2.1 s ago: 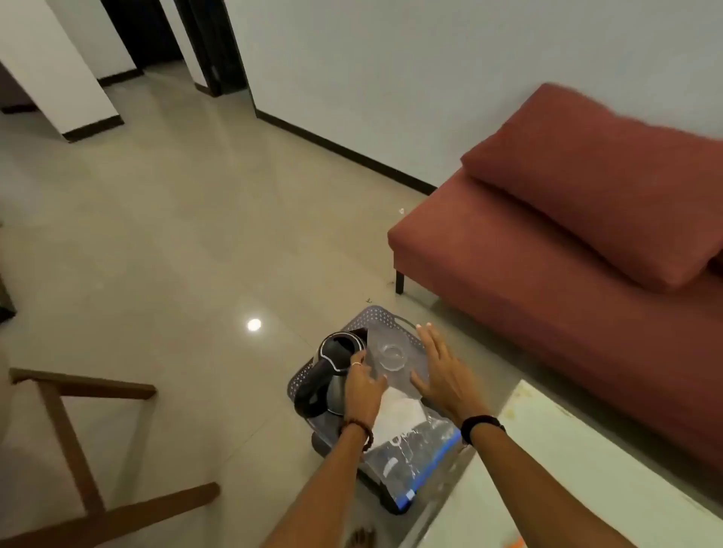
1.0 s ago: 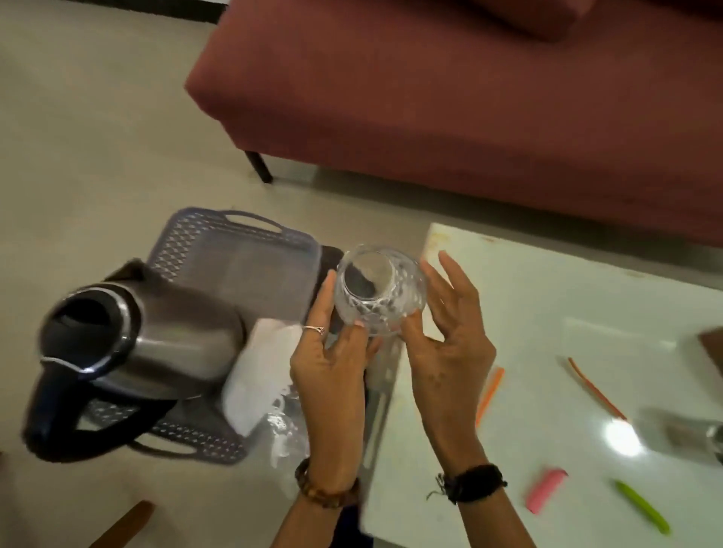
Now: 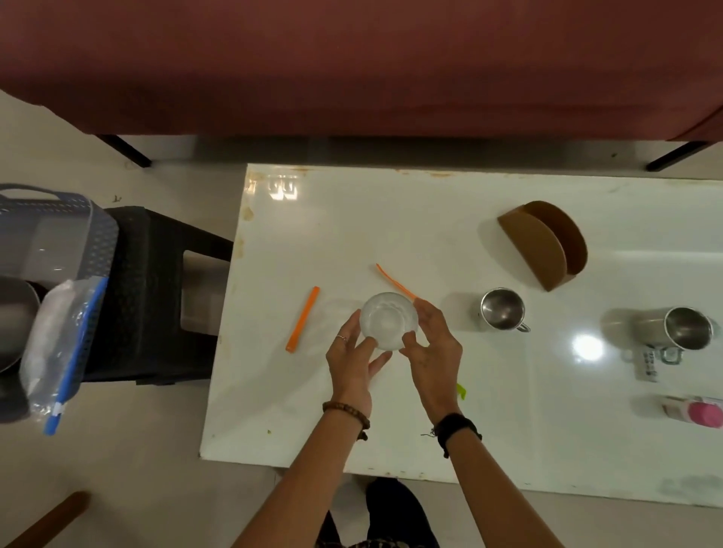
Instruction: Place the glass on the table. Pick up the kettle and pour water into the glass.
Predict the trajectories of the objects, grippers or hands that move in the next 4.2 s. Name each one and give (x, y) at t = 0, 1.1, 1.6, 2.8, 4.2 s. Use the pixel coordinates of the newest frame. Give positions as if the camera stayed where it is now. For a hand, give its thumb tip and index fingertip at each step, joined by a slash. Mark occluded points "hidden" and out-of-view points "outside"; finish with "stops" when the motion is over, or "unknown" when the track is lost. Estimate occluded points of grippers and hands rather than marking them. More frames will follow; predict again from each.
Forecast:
steel electric kettle with black handle: (16, 328) (16, 328) outside (394, 347) (452, 417)
left hand: (381, 335)/(366, 312) outside outside (323, 384)/(299, 320) (385, 343)/(371, 293)
right hand: (406, 338)/(414, 305) outside outside (309, 527)/outside (430, 432)/(449, 484)

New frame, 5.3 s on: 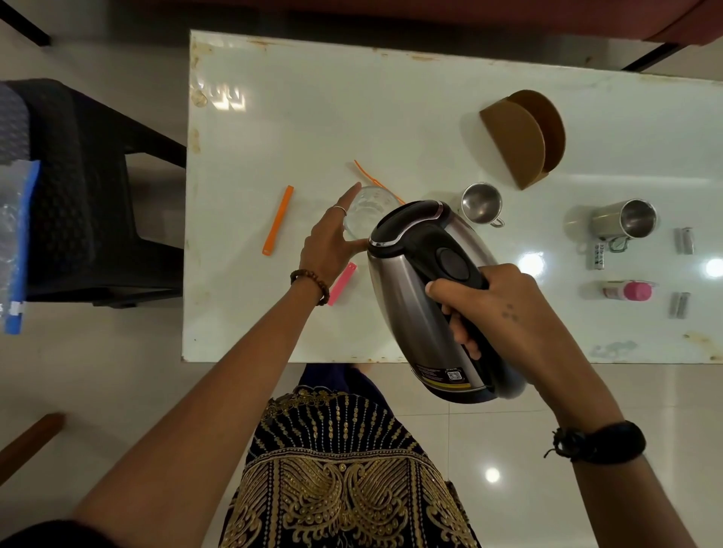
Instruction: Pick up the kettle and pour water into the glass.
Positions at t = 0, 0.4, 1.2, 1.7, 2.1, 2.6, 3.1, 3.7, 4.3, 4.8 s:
right hand: (432, 290)/(445, 319) (431, 289)/(442, 320) (425, 286)/(438, 312) (423, 285)/(437, 313) (418, 283)/(433, 313) (419, 282)/(433, 313) (418, 279)/(436, 313) (415, 268)/(437, 304) (414, 275)/(434, 309) (413, 275)/(435, 310)

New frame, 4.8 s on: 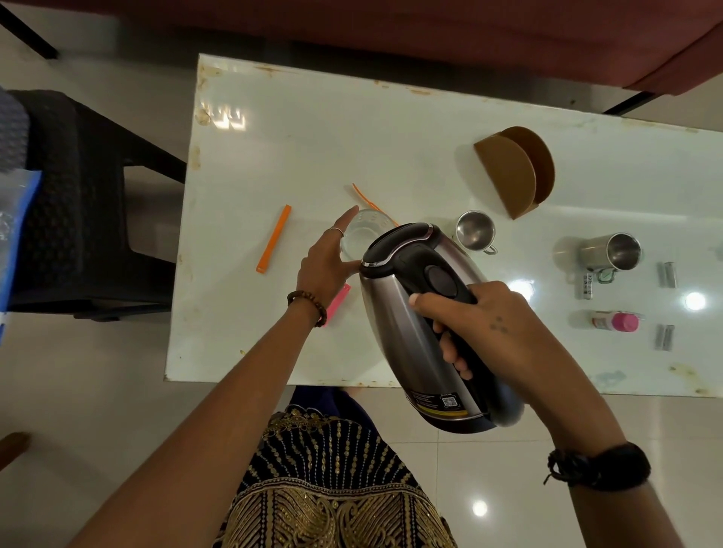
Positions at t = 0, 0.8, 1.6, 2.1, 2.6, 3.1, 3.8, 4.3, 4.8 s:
steel electric kettle with black handle: (437, 328) (428, 323) (428, 323) (427, 324) (423, 330) (418, 333) (416, 336) (414, 332) (400, 322)
left hand: (371, 259)/(353, 210) (365, 256)/(353, 213) (367, 258)/(354, 218) (366, 255)/(354, 208) (364, 256)/(354, 213) (360, 256)/(353, 209) (369, 257)/(353, 212) (366, 257)/(352, 213) (355, 253)/(352, 205)
right hand: (412, 299)/(434, 334) (406, 290)/(432, 327) (406, 288)/(429, 325) (403, 288)/(427, 323) (402, 291)/(428, 329) (398, 288)/(423, 329) (398, 289)/(421, 327) (396, 284)/(416, 322) (409, 305)/(428, 358)

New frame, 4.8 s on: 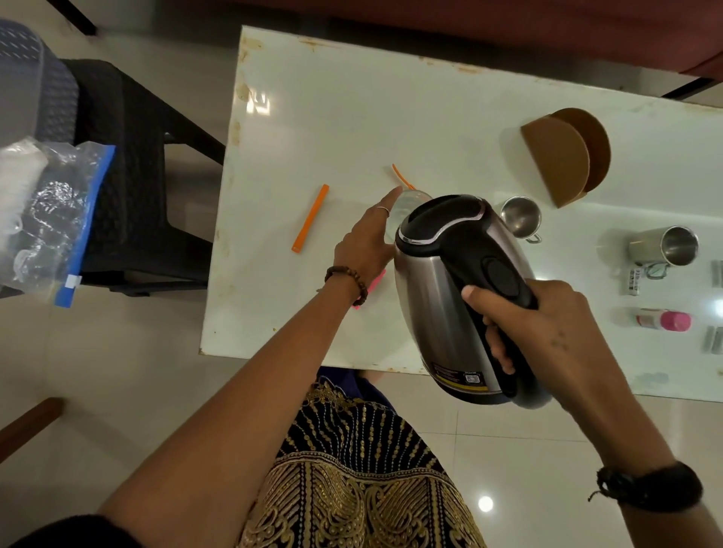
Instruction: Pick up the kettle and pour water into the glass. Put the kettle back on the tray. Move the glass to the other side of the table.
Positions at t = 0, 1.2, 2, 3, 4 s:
clear drinking glass: (407, 215) (426, 227) (426, 227) (426, 227) (406, 231)
steel electric kettle with black handle: (468, 299) outside outside outside outside
left hand: (396, 235)/(395, 185) outside outside (160, 289)/(168, 281) (423, 252)/(420, 189)
right hand: (468, 285)/(489, 341) outside outside (199, 261)/(188, 257) (401, 245)/(436, 191)

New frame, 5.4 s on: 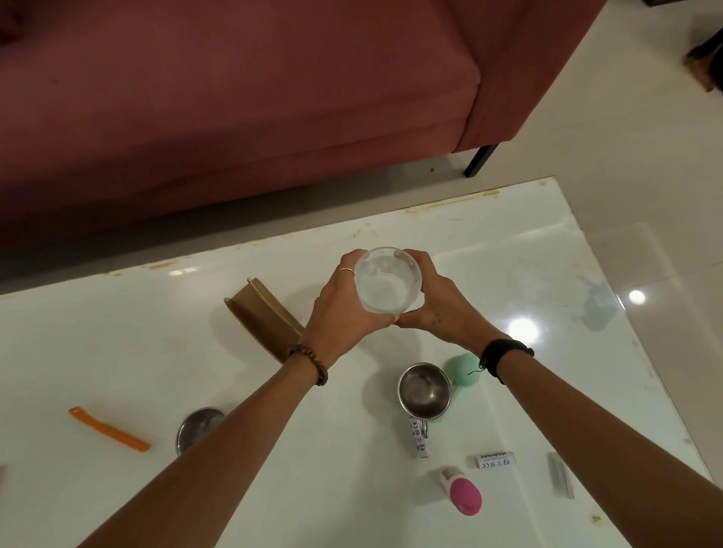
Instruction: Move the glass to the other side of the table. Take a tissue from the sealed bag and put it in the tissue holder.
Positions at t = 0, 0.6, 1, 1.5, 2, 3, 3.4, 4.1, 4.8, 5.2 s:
left hand: (400, 302)/(366, 251) (399, 318)/(369, 259) (400, 317)/(358, 255) (147, 478)/(168, 478) outside outside outside outside outside outside
right hand: (383, 318)/(394, 254) (382, 324)/(393, 263) (385, 328)/(411, 264) (160, 481)/(150, 471) outside outside outside outside outside outside

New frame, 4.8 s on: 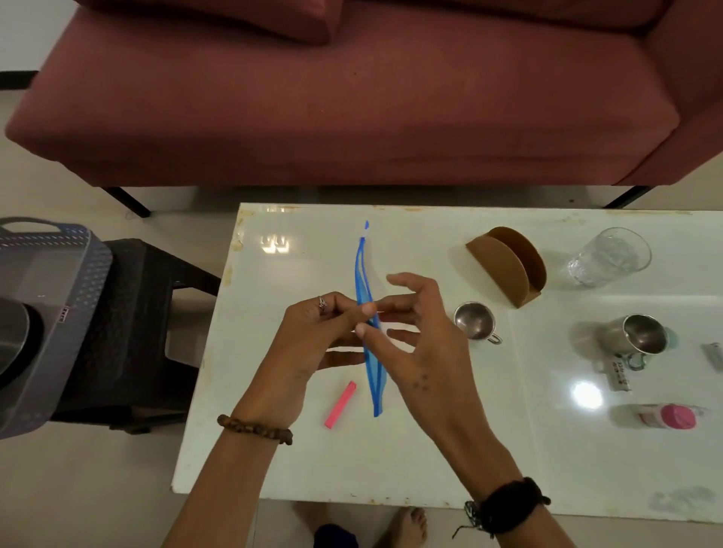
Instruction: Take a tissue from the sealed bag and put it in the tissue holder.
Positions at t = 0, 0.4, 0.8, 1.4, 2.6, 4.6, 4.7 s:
clear zip bag with blue seal: (364, 328) (384, 333) (406, 334) (422, 365) (334, 364) (320, 363) (320, 363)
white paper tissue: hidden hidden hidden hidden (445, 310) (432, 358) (434, 356)
left hand: (373, 301)/(373, 319) (362, 317)/(358, 329) (306, 325)/(308, 318) (370, 342)/(376, 334) (301, 349)/(263, 329) unknown
right hand: (357, 321)/(383, 283) (421, 328)/(399, 307) (425, 342)/(386, 330) (483, 341)/(462, 349) (469, 321)/(464, 315) (476, 331)/(470, 317) (472, 332)/(474, 312)

